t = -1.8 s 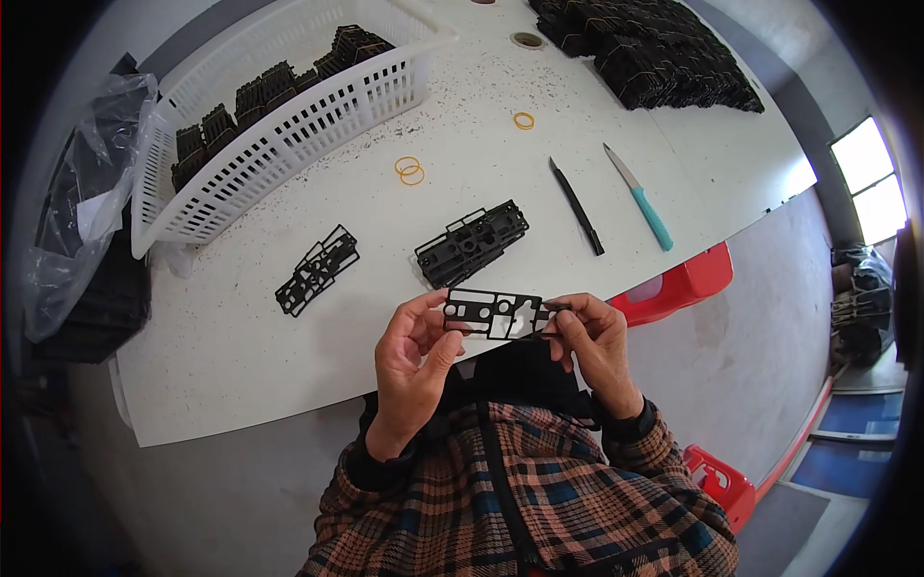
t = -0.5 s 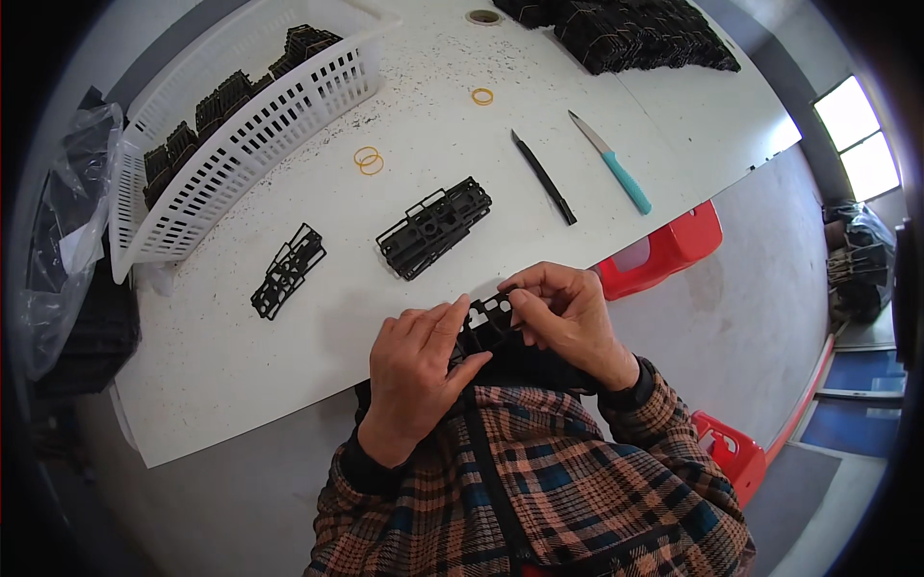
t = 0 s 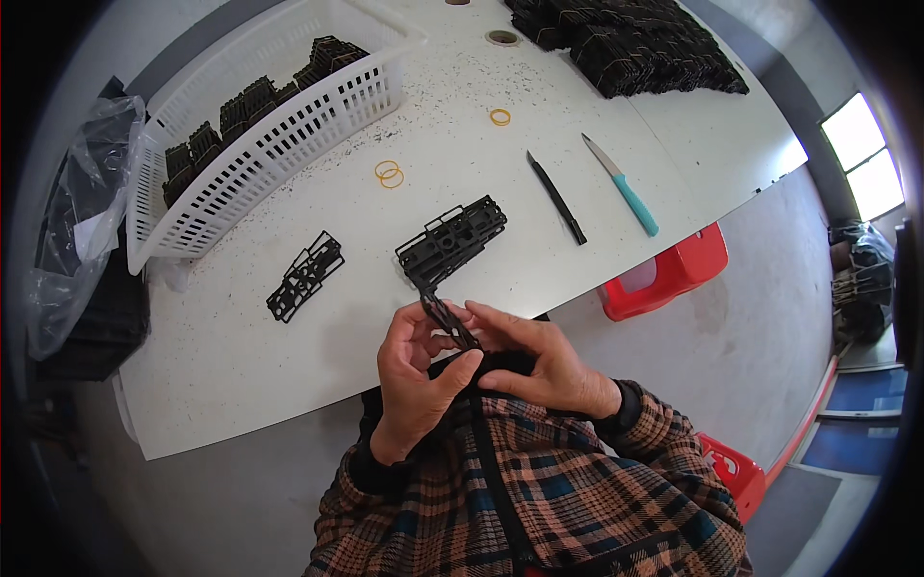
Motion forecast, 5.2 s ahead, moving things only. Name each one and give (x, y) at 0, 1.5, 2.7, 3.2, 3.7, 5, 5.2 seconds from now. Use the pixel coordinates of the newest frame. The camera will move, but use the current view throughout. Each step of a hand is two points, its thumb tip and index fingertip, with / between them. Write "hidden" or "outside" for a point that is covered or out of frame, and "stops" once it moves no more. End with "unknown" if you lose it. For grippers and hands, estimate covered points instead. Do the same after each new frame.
black plastic frame: (450, 322) (446, 242) (448, 240) (448, 240) (448, 244) (463, 231) (465, 229)
left hand: (481, 354)/(454, 305) (420, 286)/(399, 250) (417, 285)/(399, 240) (417, 286)/(400, 241) (419, 285)/(401, 250) (474, 266)/(430, 232) (475, 266)/(431, 234)
right hand: (481, 372)/(470, 302) (494, 238)/(464, 208) (495, 236)/(467, 210) (493, 236)/(465, 210) (492, 239)/(462, 215) (501, 234)/(472, 198) (500, 236)/(470, 200)

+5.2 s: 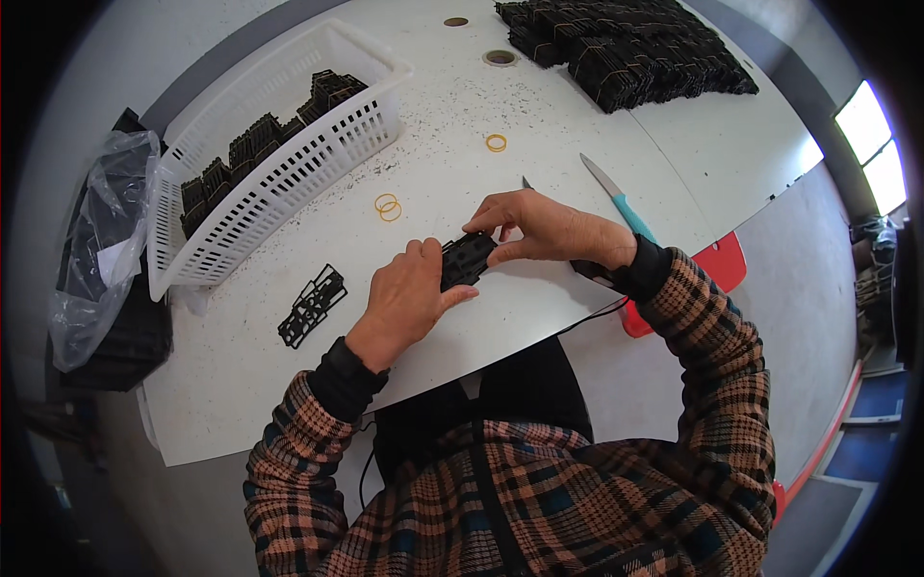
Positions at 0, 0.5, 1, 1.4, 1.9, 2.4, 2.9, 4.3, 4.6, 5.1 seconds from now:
black plastic frame: (461, 260) (460, 264) (458, 262) (456, 262) (460, 264) (460, 263) (462, 264) (443, 284) stops
left hand: (472, 295)/(429, 264) (471, 296)/(430, 265) (467, 295)/(427, 263) (464, 297)/(426, 263) (469, 296)/(430, 264) (470, 292)/(431, 265) (469, 292)/(427, 269) (450, 314)/(420, 277) (449, 324)/(414, 294) (450, 325)/(417, 301)
right hand: (494, 265)/(464, 231) (494, 264)/(463, 234) (492, 259)/(466, 229) (490, 260)/(472, 234) (494, 271)/(473, 231) (495, 259)/(472, 233) (495, 264)/(474, 235) (486, 275)/(453, 240) (490, 277)/(451, 245) (481, 297)/(448, 251)

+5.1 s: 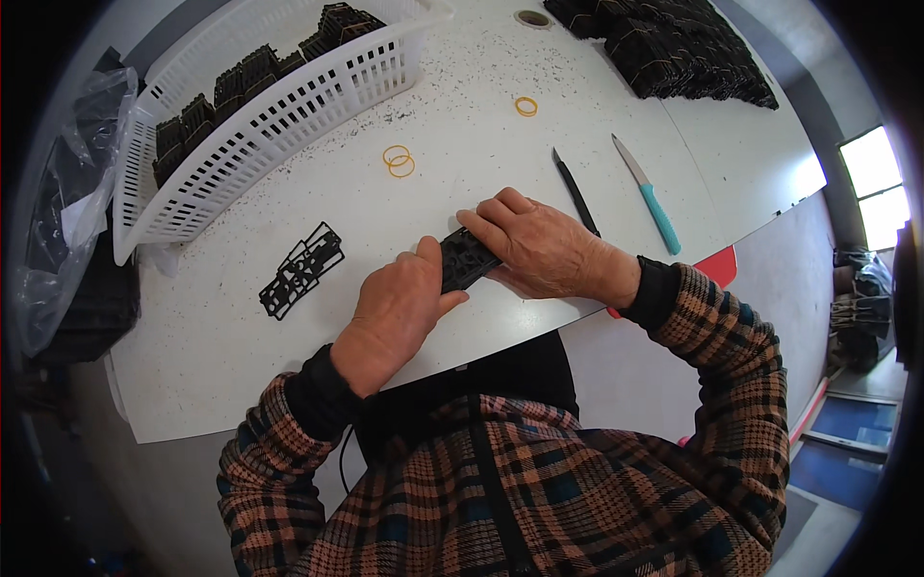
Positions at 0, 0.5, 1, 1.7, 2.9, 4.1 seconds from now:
black plastic frame: (302, 270) (302, 270) (302, 270) (303, 260) (445, 353) (526, 351)
left hand: (459, 300)/(425, 270) (461, 288)/(427, 259) (465, 289)/(426, 246) (314, 285)/(286, 267) (413, 348)/(416, 372) (331, 417)/(501, 432)
right hand: (496, 272)/(468, 218) (494, 267)/(470, 214) (494, 270)/(459, 203) (467, 380)/(435, 296) (498, 357)/(480, 325) (556, 346)/(543, 362)

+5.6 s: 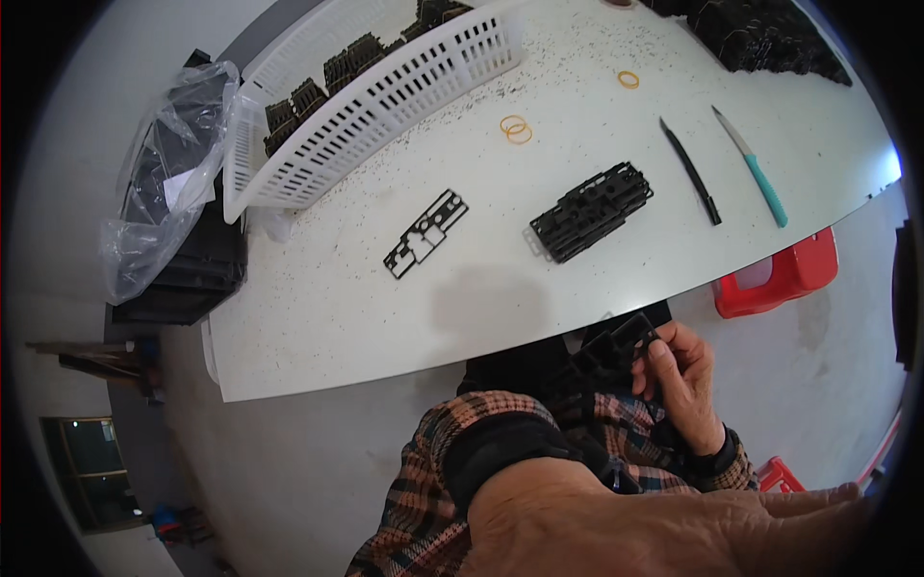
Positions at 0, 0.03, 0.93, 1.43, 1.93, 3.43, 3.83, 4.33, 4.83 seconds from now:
black plastic frame: (606, 352) (603, 352) (626, 322) (646, 300) (641, 280) (609, 280) (596, 275) (610, 280) (627, 293)
slim black craft knife: (692, 172) (692, 172) (692, 172) (692, 172) (692, 172) (694, 166) (703, 186) (709, 224) (716, 237)
left hand: (471, 564)/(687, 453) (478, 567)/(694, 454) outside/(736, 478) (582, 314)/(581, 283) (598, 303)/(593, 285) (556, 294)/(549, 285) (540, 290)/(534, 284) (554, 298)/(543, 281) (611, 323)/(625, 286)
right hand: (655, 338)/(645, 354) (655, 339)/(645, 355) (680, 314)/(666, 327) (710, 290)/(692, 306) (704, 271)/(687, 288) (693, 193)/(706, 183) (708, 234)/(704, 228) (672, 276)/(659, 286) (680, 283)/(665, 296)

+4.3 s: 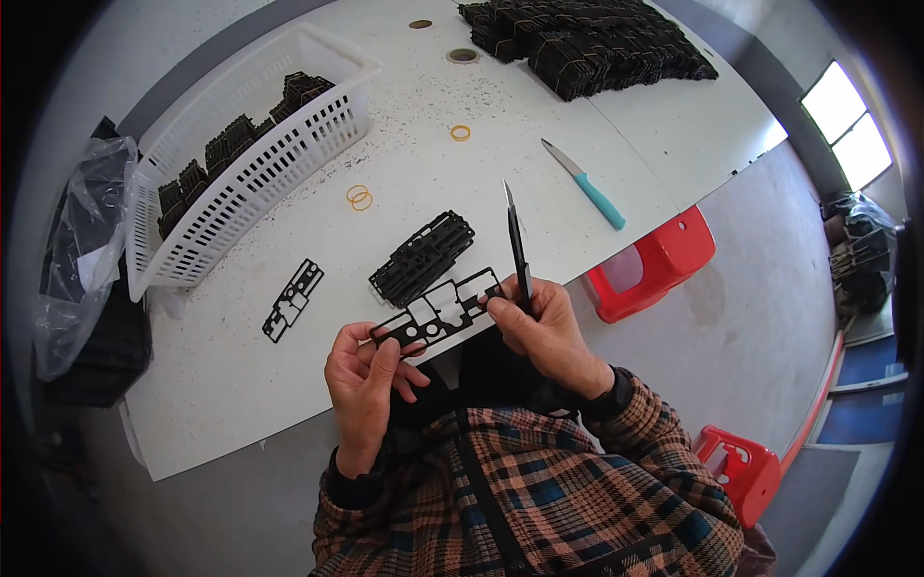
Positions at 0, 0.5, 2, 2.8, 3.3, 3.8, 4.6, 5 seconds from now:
black plastic frame: (437, 314) (455, 323) (443, 313) (451, 314) (452, 315) (452, 313) (463, 317) (463, 315)
slim black craft knife: (517, 248) (526, 256) (506, 315) (492, 308) (489, 305) (488, 302) (515, 317) (515, 314)
left hand: (392, 339)/(385, 327) (449, 350)/(449, 317) (434, 332)/(430, 330) (441, 337)/(433, 340) (441, 336)/(435, 334) (441, 331)/(434, 333) (453, 336)/(444, 341) (451, 332)/(442, 338)
right hand: (490, 300)/(484, 310) (500, 304)/(492, 317) (531, 338)/(517, 308) (532, 344)/(499, 302) (532, 345)/(495, 301) (530, 338)/(504, 302) (525, 333)/(543, 341) (524, 331)/(544, 340)

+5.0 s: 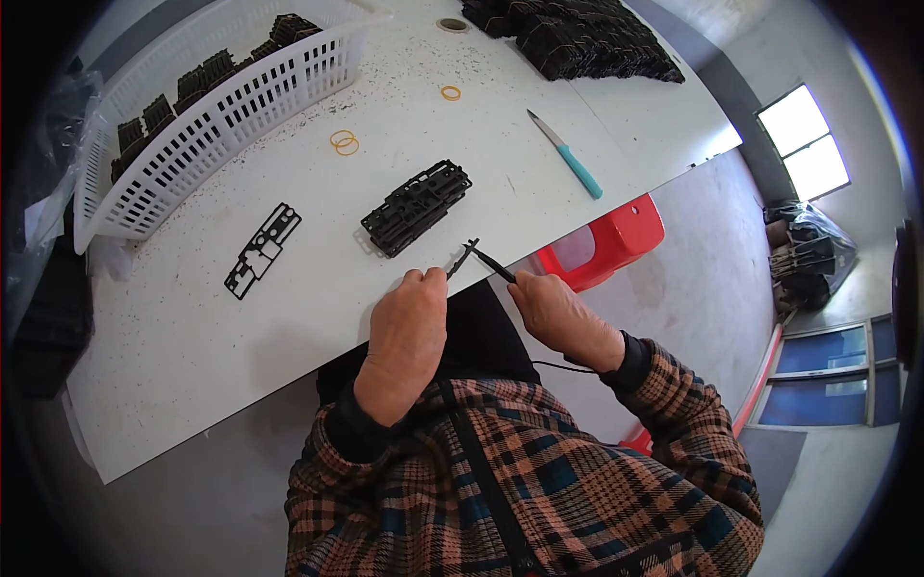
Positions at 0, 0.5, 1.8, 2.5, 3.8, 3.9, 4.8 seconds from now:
black plastic frame: (453, 268) (451, 264) (445, 265) (457, 267) (479, 241) (489, 238) (521, 234)
slim black craft knife: (502, 271) (501, 272) (514, 282) (501, 275) (491, 287) (489, 287) (480, 296)
left hand: (441, 286)/(429, 293) (440, 280)/(425, 290) (435, 280)/(420, 292) (442, 293)/(434, 298) (491, 228)/(492, 222) (497, 218)/(498, 215) (504, 187)/(498, 230)
right hand: (510, 289)/(529, 299) (506, 288)/(524, 298) (528, 305)/(532, 302) (514, 298)/(520, 293) (505, 310)/(504, 298) (501, 311)/(503, 302) (498, 327)/(505, 316)

